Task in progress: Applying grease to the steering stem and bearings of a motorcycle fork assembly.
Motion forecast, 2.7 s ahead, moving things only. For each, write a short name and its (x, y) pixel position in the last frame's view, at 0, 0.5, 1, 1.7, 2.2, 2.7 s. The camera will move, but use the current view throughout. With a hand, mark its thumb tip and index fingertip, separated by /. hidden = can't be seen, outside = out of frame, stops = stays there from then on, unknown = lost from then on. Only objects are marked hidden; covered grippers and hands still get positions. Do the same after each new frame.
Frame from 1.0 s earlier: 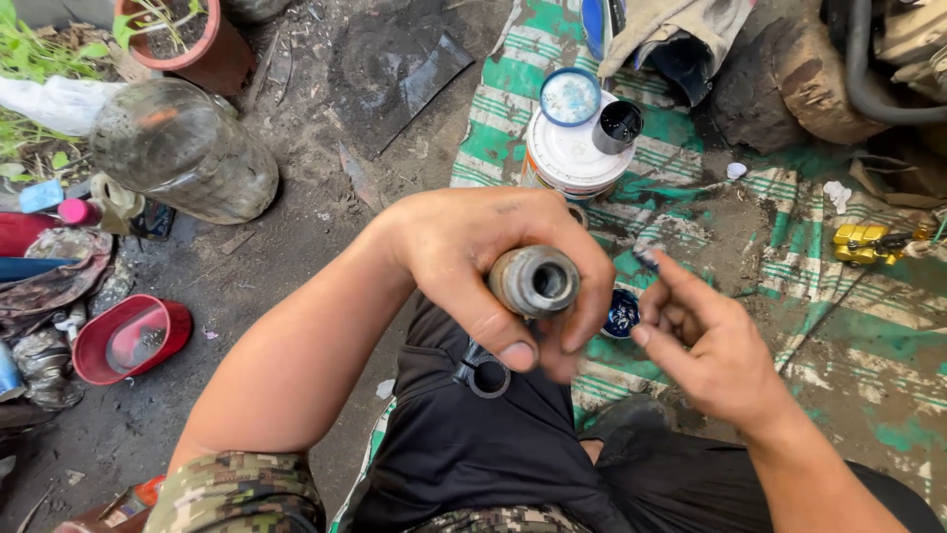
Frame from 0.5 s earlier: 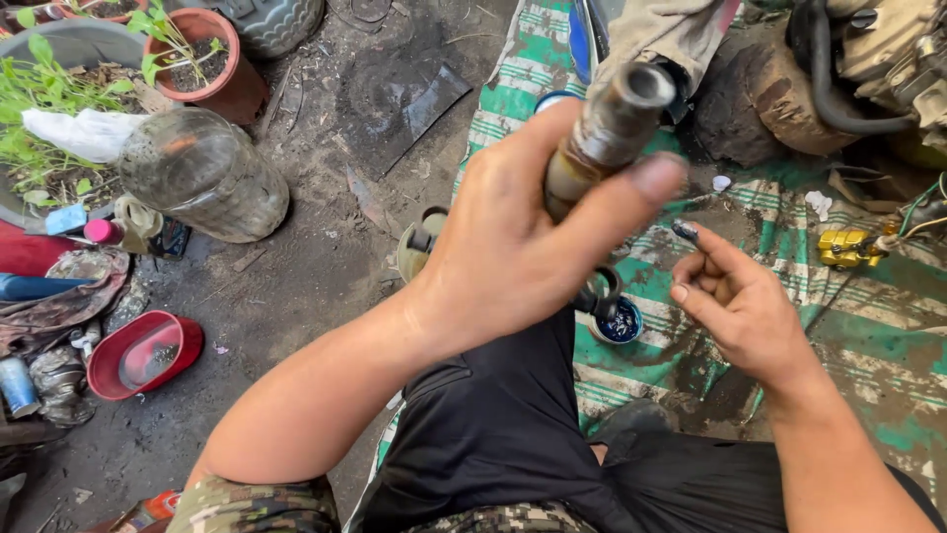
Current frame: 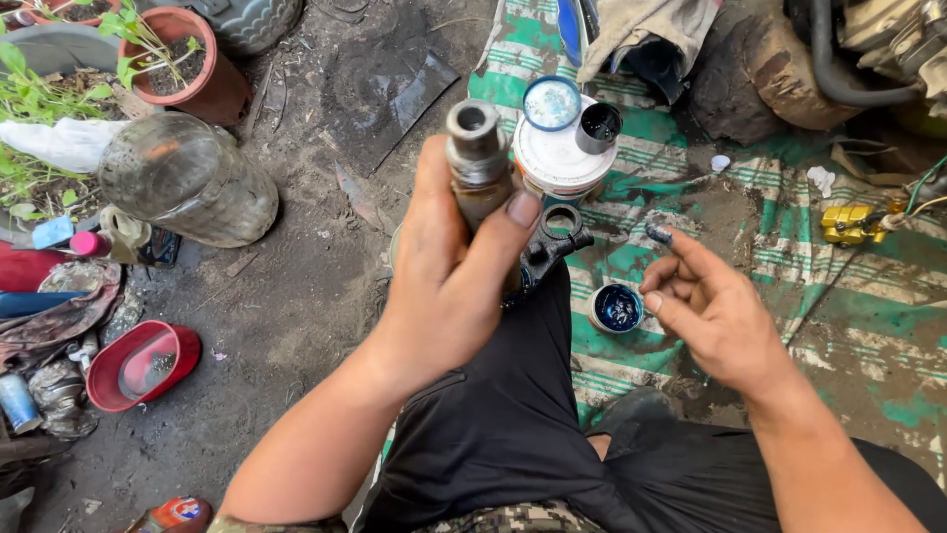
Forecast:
metal steering stem with black fork clamp: (485, 195) (538, 213) (508, 255) (478, 270) (465, 260) (471, 269)
left hand: (525, 205)/(509, 148) (592, 251)/(587, 196) (571, 280)/(549, 233) (540, 310)/(503, 259) (531, 301)/(495, 249) (535, 315)/(499, 261)
right hand: (654, 305)/(656, 232) (567, 410)/(561, 333) (548, 393)/(544, 324) (557, 378)/(551, 302) (583, 375)/(559, 302) (546, 385)/(534, 311)

